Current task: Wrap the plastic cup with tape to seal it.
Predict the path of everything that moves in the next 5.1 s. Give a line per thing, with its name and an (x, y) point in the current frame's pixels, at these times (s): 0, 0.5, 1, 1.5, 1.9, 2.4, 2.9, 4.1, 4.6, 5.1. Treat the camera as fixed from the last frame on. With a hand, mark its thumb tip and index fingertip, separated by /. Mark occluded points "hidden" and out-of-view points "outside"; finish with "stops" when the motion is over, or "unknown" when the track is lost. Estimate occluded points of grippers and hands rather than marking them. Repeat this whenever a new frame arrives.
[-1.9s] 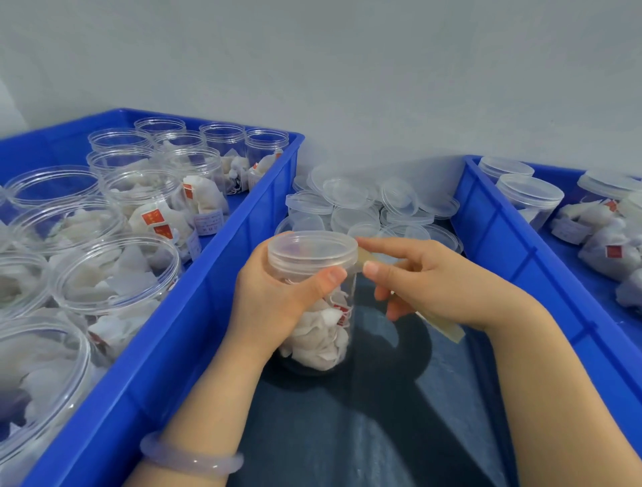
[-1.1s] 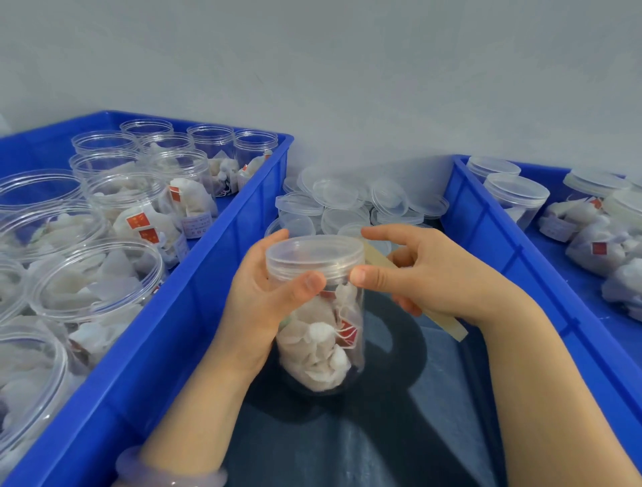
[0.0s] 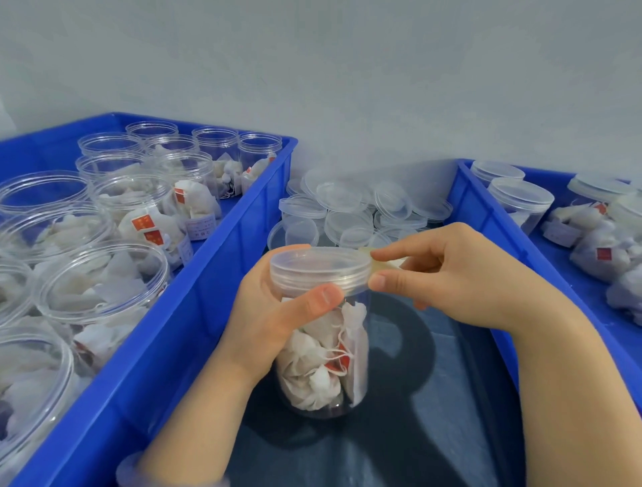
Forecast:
clear lidded plastic cup of tea bags: (321, 331) (329, 315) (305, 302) (306, 321) (310, 324) (315, 308) (312, 310) (323, 311) (320, 309) (321, 299)
roll of yellowish clear tape: (399, 273) (407, 271) (392, 289) (382, 271) (410, 294) (402, 288) (407, 297) (426, 309) (418, 304) (390, 282)
left hand: (346, 302)/(316, 251) (340, 313)/(305, 244) (352, 289)/(270, 219) (340, 297)/(286, 225) (340, 312)/(301, 234) (380, 314)/(299, 234) (356, 295)/(291, 229) (349, 305)/(317, 237) (368, 307)/(314, 233) (353, 309)/(325, 250)
right hand: (381, 281)/(364, 259) (364, 285)/(358, 237) (344, 299)/(350, 252) (349, 281)/(342, 243) (356, 300)/(346, 239) (343, 288)/(335, 253) (359, 283)/(347, 268) (367, 292)/(353, 266) (353, 292)/(348, 263) (360, 299)/(373, 273)

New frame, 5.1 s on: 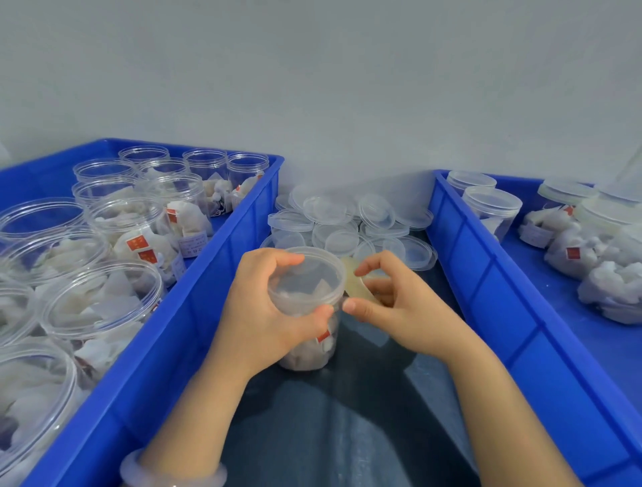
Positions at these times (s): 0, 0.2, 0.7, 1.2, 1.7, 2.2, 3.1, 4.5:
clear lidded plastic cup of tea bags: (306, 307) (314, 313) (317, 339) (313, 347) (314, 350) (312, 342) (317, 345) (332, 331)
roll of yellowish clear tape: (369, 288) (369, 285) (393, 281) (393, 289) (416, 313) (416, 310) (418, 319) (436, 326)
left hand: (337, 315)/(308, 262) (358, 305)/(309, 260) (358, 285)/(357, 256) (352, 282)/(356, 250) (358, 286)/(357, 267) (348, 289)/(356, 272) (361, 292)/(360, 290) (351, 294)/(358, 280)
right hand: (341, 305)/(354, 281) (347, 305)/(359, 299) (356, 298)/(353, 303) (350, 295)/(347, 300) (361, 307)/(356, 309) (357, 298)/(349, 289) (367, 314)/(363, 322) (378, 317)/(365, 315)

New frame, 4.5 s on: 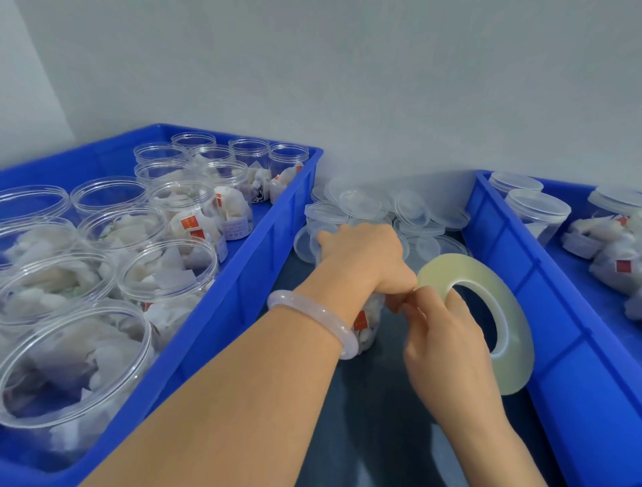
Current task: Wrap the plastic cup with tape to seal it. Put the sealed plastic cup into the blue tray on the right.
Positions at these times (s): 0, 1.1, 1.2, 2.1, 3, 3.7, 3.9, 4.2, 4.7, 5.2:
clear lidded plastic cup of tea bags: (365, 319) (366, 313) (366, 315) (355, 291) (351, 295) (390, 310) (388, 313) (385, 319) (397, 321) (413, 308)
roll of yellowish clear tape: (473, 323) (454, 285) (451, 277) (448, 308) (457, 313) stops
left hand: (388, 285)/(394, 273) (389, 247)/(378, 248) (389, 242)/(381, 248) (315, 231)/(354, 245) (304, 242)/(358, 257) (359, 249)/(386, 255) (347, 234)/(385, 241) (339, 234)/(391, 258) (362, 243)/(395, 255) (380, 217)/(420, 239)
right hand: (414, 310)/(401, 307) (398, 301)/(388, 305) (397, 285)/(383, 290) (394, 304)/(394, 274) (388, 280)/(383, 267) (360, 321)/(394, 259) (371, 325)/(392, 259) (436, 277)/(387, 276) (441, 266)/(408, 257) (442, 262)/(427, 234)

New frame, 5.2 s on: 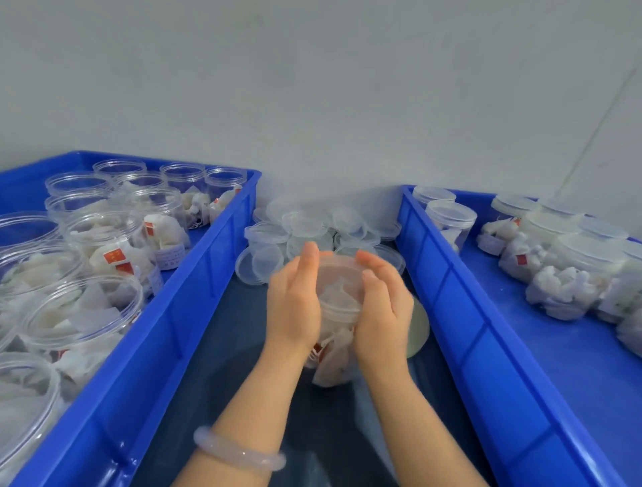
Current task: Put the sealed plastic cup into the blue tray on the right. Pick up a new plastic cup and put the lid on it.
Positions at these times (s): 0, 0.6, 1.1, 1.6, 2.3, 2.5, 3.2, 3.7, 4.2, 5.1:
clear lidded plastic cup of tea bags: (337, 319) (510, 202) (479, 260) (465, 247) stops
clear labeled plastic cup of tea bags: (164, 228) (164, 228) (164, 228) (164, 228) (173, 230) (202, 218) (295, 247) (270, 305) (308, 311) (308, 317)
translucent round plastic lid: hidden (309, 295) (309, 295) (309, 295) (309, 295) (309, 295) (309, 295) (319, 289) (377, 237) (305, 271)
left hand: (308, 236)/(345, 253) (485, 152)/(489, 154) (462, 226)/(455, 227) (426, 230)/(402, 212) (164, 220)/(171, 217) (186, 198)/(193, 194) (260, 202)/(268, 205) (219, 261)/(266, 268) (262, 268)/(307, 277) (264, 261)/(311, 270)
right hand: (367, 273)/(354, 248) (540, 163)/(515, 144) (497, 232)/(481, 220) (484, 218)/(488, 235) (202, 224)/(207, 216) (199, 224)/(217, 193) (267, 263)/(302, 242) (303, 308)/(299, 301) (393, 222)/(380, 219) (270, 296)/(274, 246)

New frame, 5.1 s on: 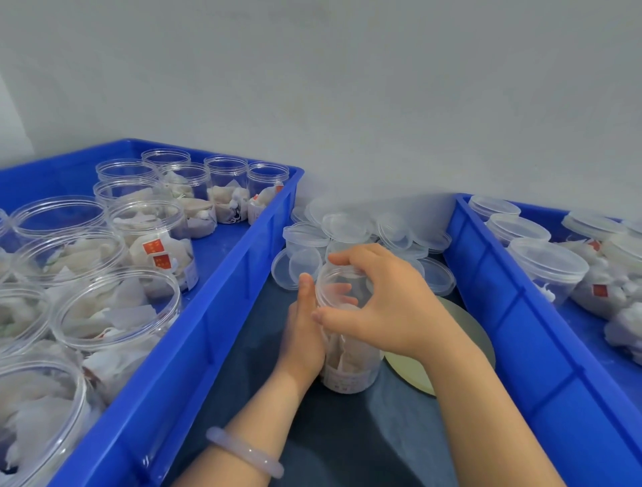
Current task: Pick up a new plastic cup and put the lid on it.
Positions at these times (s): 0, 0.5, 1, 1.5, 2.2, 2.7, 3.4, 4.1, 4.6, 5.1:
clear labeled plastic cup of tea bags: (349, 336) (349, 336) (348, 336) (350, 341) (346, 340) (345, 343) (343, 344) stops
translucent round plastic lid: (348, 283) (347, 287) (346, 288) (349, 295) (346, 293) (347, 294) (342, 296) (341, 302) stops
left hand: (306, 268)/(354, 283) (302, 275)/(353, 283) (305, 271)/(351, 288) (304, 273)/(356, 291) (297, 270)/(353, 290) (302, 272)/(347, 295) (300, 277)/(351, 296) (303, 281)/(352, 297) (299, 281)/(344, 291) (309, 287)/(349, 299)
right hand: (312, 310)/(319, 253) (307, 311)/(314, 261) (309, 321)/(313, 265) (309, 323)/(311, 264) (304, 342)/(325, 244) (336, 334)/(310, 258) (317, 329)/(307, 252) (315, 331)/(300, 259) (316, 327)/(302, 261) (320, 329)/(305, 259)

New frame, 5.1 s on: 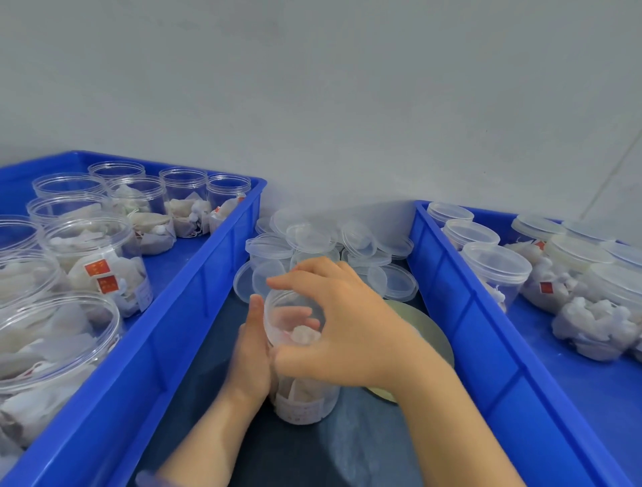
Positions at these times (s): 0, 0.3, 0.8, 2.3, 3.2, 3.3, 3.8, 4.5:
clear labeled plastic cup of tea bags: (303, 363) (306, 363) (308, 362) (306, 324) (324, 362) (320, 353) (309, 336) (299, 328)
translucent round plastic lid: (299, 316) (301, 316) (304, 318) (328, 293) (336, 293) (332, 297) (336, 304) (311, 288)
left hand: (269, 302)/(307, 312) (260, 294)/(307, 303) (259, 294)/(309, 304) (347, 350)/(288, 270) (338, 366)/(329, 308) (339, 362)/(321, 299) (354, 365)/(300, 277) (339, 347)/(279, 269)
right hand: (273, 347)/(258, 274) (273, 347)/(255, 279) (285, 352)/(254, 287) (306, 281)/(308, 243) (344, 301)/(314, 250) (337, 308)/(308, 254) (302, 288)/(324, 269) (284, 316)/(322, 270)

